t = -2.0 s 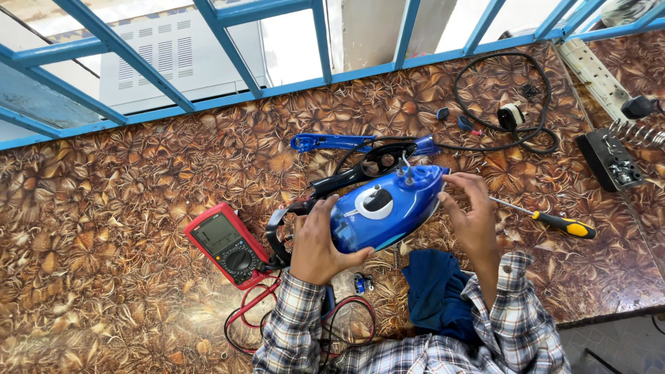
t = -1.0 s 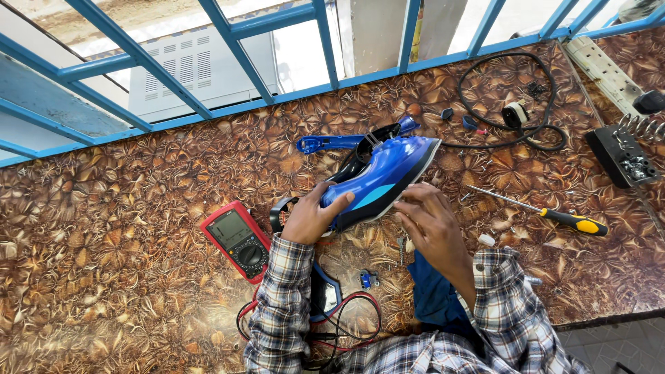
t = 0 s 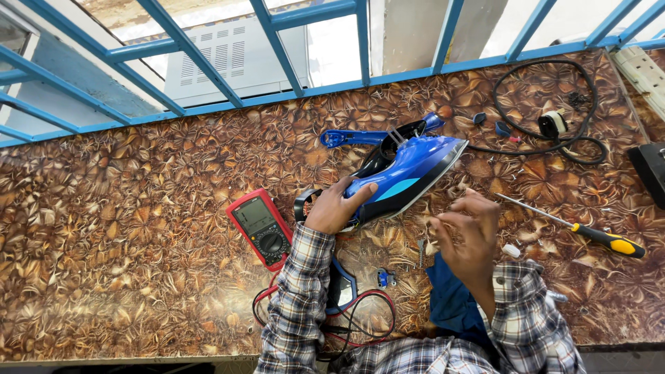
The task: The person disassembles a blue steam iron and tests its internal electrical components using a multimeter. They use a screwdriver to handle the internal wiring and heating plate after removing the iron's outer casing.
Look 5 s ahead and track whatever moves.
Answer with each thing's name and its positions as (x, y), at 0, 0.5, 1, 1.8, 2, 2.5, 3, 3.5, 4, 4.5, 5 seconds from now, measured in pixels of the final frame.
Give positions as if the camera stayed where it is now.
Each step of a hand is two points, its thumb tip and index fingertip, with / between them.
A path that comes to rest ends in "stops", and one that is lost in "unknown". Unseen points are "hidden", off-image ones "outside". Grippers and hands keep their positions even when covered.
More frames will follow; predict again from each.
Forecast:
blue steam iron body: (405, 179) (405, 178) (405, 179) (415, 202) (417, 204) (414, 207) (408, 201) (408, 200) (408, 198) (404, 190) (403, 190)
left hand: (376, 186)/(362, 181) (375, 188)/(360, 183) (376, 192)/(361, 184) (408, 242)/(372, 188) (410, 252)/(374, 196) (401, 259)/(370, 204) (359, 242)/(363, 228) (369, 233)/(369, 238) (352, 221)/(358, 236) (352, 210)/(347, 237) (366, 230)/(362, 238)
right hand: (435, 221)/(442, 220) (420, 220)/(419, 214) (439, 219)/(437, 217) (417, 277)/(415, 260) (420, 286)/(421, 273) (419, 275)/(418, 263) (383, 240)/(381, 204) (366, 237)/(361, 199) (369, 230)/(357, 201) (360, 220)/(352, 197) (356, 217)/(356, 196)

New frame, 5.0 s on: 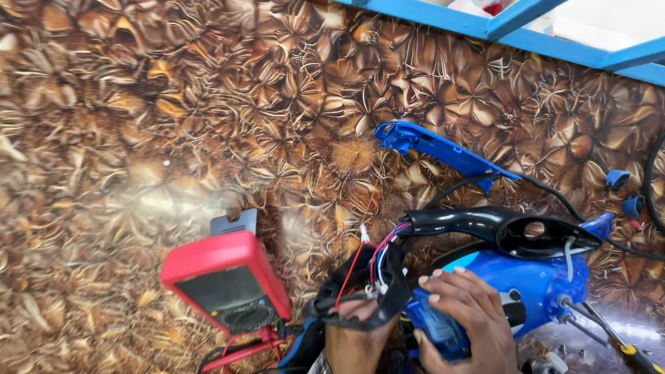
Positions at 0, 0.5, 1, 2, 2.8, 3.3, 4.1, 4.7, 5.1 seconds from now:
blue steam iron body: (499, 296) (496, 274) (504, 291) (490, 276) (510, 317) (514, 323) stops
black iron handle with wires: (497, 225) (497, 225) (497, 225) (497, 225) (497, 225) (546, 228) (546, 223) (549, 225) (584, 256)
right hand: (415, 326)/(431, 300) (425, 318)/(424, 295) (445, 312)/(432, 290) outside (588, 276)/(583, 272) (606, 298)/(604, 293) (606, 272)/(591, 278) (601, 274)/(588, 282) outside/(642, 294)

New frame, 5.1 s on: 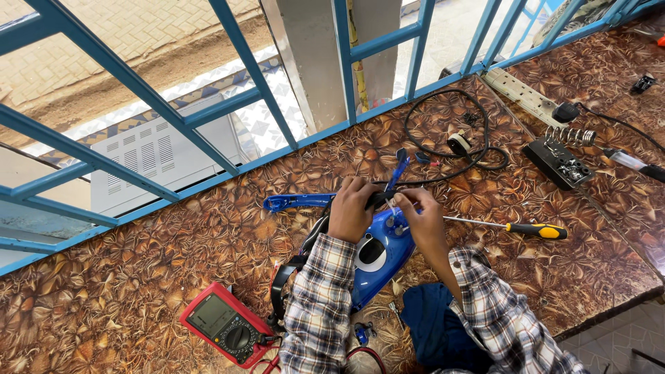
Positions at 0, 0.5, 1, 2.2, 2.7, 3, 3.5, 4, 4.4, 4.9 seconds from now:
blue steam iron body: (374, 255) (387, 251) (390, 247) (376, 255) (373, 255) (372, 254) (372, 250) (371, 256) (371, 263) (369, 258)
black iron handle with wires: (372, 201) (351, 217) (350, 213) (358, 217) (353, 216) (346, 212) stops
left hand: (375, 205)/(378, 191) (389, 204)/(396, 195) (389, 202)/(393, 195) (363, 218)/(354, 198) (355, 219)/(352, 200) (352, 216)/(344, 197) (379, 283)/(354, 237) (361, 305)/(352, 239) (362, 307)/(357, 237) (363, 298)/(354, 229)
right hand: (394, 195)/(397, 196) (409, 190)/(408, 180) (407, 185)/(403, 168) (388, 202)/(373, 194) (373, 221)/(367, 201) (370, 208)/(363, 194) (393, 257)/(390, 205) (394, 283)/(389, 222) (392, 291)/(392, 235) (395, 275)/(392, 224)

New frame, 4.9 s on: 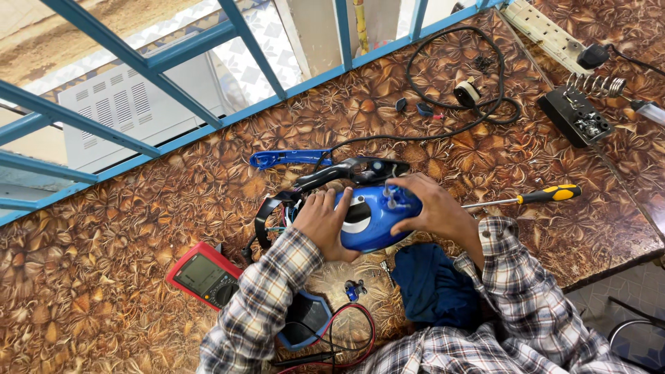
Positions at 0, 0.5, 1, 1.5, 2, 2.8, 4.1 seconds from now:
blue steam iron body: (364, 217) (364, 195) (356, 184) (354, 181) (347, 186) (349, 186) (373, 167)
clear tester screwdriver: hidden hidden (481, 273) (481, 273) (404, 245) (388, 227) (421, 258)
left hand: (356, 257)/(348, 186) (359, 220)/(336, 181) (347, 198)/(333, 188) (342, 189)/(327, 197) (341, 194)/(324, 207) (342, 200)/(325, 206) (407, 198)/(345, 165)
right hand: (389, 236)/(390, 182) (407, 194)/(417, 167) (381, 291)/(382, 284) (480, 272)/(483, 256) (408, 249)/(400, 234) (380, 216)/(387, 217) (427, 268)/(423, 248)

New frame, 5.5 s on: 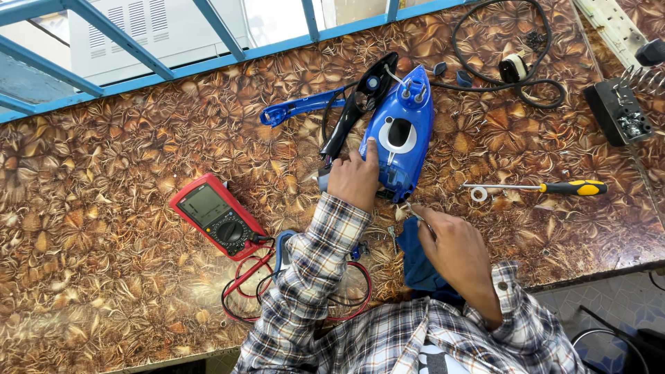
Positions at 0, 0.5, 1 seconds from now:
right hand: (422, 224)/(411, 210) (420, 208)/(414, 208) (419, 211)/(408, 200)

